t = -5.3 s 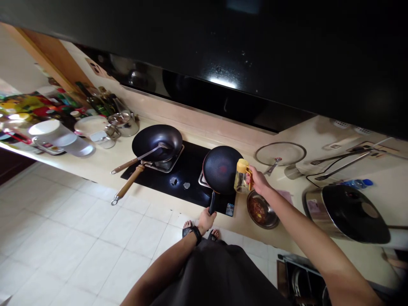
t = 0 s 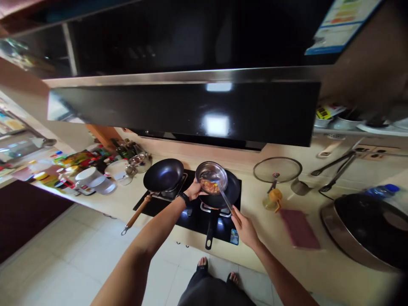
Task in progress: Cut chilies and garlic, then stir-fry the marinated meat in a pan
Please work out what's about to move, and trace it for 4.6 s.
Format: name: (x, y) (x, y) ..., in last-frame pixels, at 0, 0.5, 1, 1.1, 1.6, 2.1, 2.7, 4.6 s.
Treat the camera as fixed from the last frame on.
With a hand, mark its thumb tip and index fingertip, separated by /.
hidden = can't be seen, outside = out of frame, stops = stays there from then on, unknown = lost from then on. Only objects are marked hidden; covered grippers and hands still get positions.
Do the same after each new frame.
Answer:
stainless steel bowl: (211, 178) (215, 177) (219, 176) (220, 175) (219, 174) (220, 171) (220, 171) (214, 169)
metal spatula with wooden handle: hidden (227, 197) (228, 199) (228, 199) (231, 202) (229, 191) (229, 193) (230, 190)
marinated meat pieces: (209, 185) (212, 185) (215, 185) (215, 185) (216, 189) stops

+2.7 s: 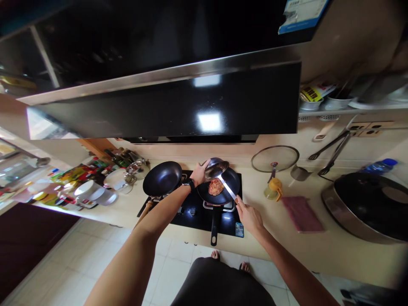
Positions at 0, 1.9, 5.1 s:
stainless steel bowl: (217, 168) (210, 167) (200, 181)
metal spatula with wooden handle: (228, 189) (229, 185) (254, 190)
left hand: (211, 175)/(209, 160) (202, 177)/(198, 162) (200, 187)/(199, 183)
right hand: (239, 207)/(237, 197) (241, 203)/(238, 193) (268, 204)/(266, 200)

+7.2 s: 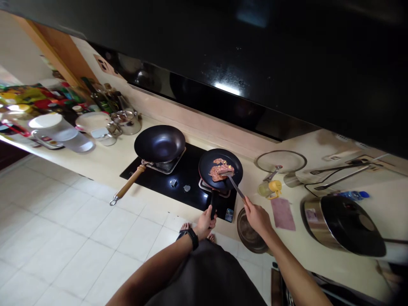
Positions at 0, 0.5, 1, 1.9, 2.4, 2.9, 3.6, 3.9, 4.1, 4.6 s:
metal spatula with wooden handle: (237, 188) (239, 187) (241, 187) (236, 185) (234, 189) (233, 188) (237, 180) (242, 185) (235, 194) (237, 188)
left hand: (213, 204)/(216, 211) (212, 204)/(215, 212) (204, 200)/(206, 203) (213, 204)/(216, 212) stops
right hand: (250, 208)/(249, 200) (246, 205)/(246, 198) (249, 204)/(248, 196) (243, 201)/(243, 194) (242, 206)/(242, 198) (243, 205)/(242, 197) (244, 196)/(244, 189) (248, 201)/(248, 194) (249, 214)/(247, 205) (244, 207)/(244, 199)

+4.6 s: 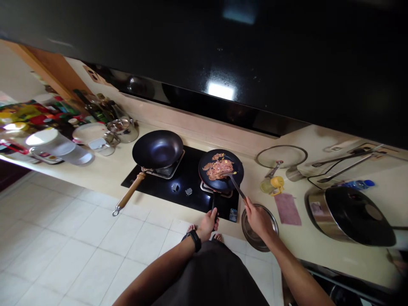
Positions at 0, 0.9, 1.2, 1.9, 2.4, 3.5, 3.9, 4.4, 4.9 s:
black frying pan with red rim: (221, 171) (222, 174) (226, 170) (228, 171) (230, 172) (223, 175) stops
metal spatula with wooden handle: (237, 187) (257, 189) (259, 185) (263, 186) (267, 183) (235, 188) (237, 193) (238, 188) (233, 187)
marinated meat pieces: (219, 168) (219, 168) (223, 162) (227, 162) (229, 162) (222, 168) (220, 173) (217, 173) (216, 173)
left hand: (217, 205)/(217, 214) (224, 208)/(215, 209) (225, 211)/(216, 211) unknown
right hand: (246, 205)/(245, 197) (265, 211)/(262, 201) (267, 211)/(264, 200) (268, 208)/(266, 198) (272, 207)/(269, 197) (246, 211)/(245, 201) (244, 209)/(243, 199) (245, 202)/(245, 195) (242, 205)/(243, 196)

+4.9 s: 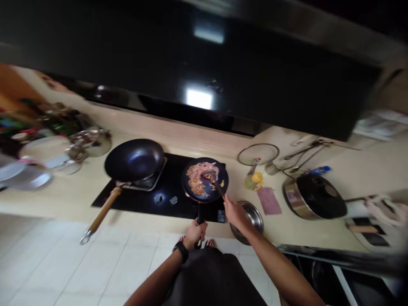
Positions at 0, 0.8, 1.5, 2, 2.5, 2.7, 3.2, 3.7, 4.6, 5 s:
metal spatula with wooden handle: (219, 189) (217, 192) (212, 189) (216, 202) (222, 195) (219, 195) (225, 198) (217, 194) (247, 184) (246, 187)
marinated meat pieces: (200, 178) (202, 178) (201, 178) (202, 180) (200, 179) (200, 179) (201, 181) (201, 181) (206, 180) (208, 174)
right hand: (229, 205)/(228, 197) (224, 207)/(223, 198) (223, 205)/(222, 195) (228, 220)/(225, 209) (233, 215)/(233, 206) (229, 216)/(228, 206) (233, 214)/(232, 204) (225, 207)/(224, 198) (253, 211)/(249, 200) (253, 210)/(250, 198)

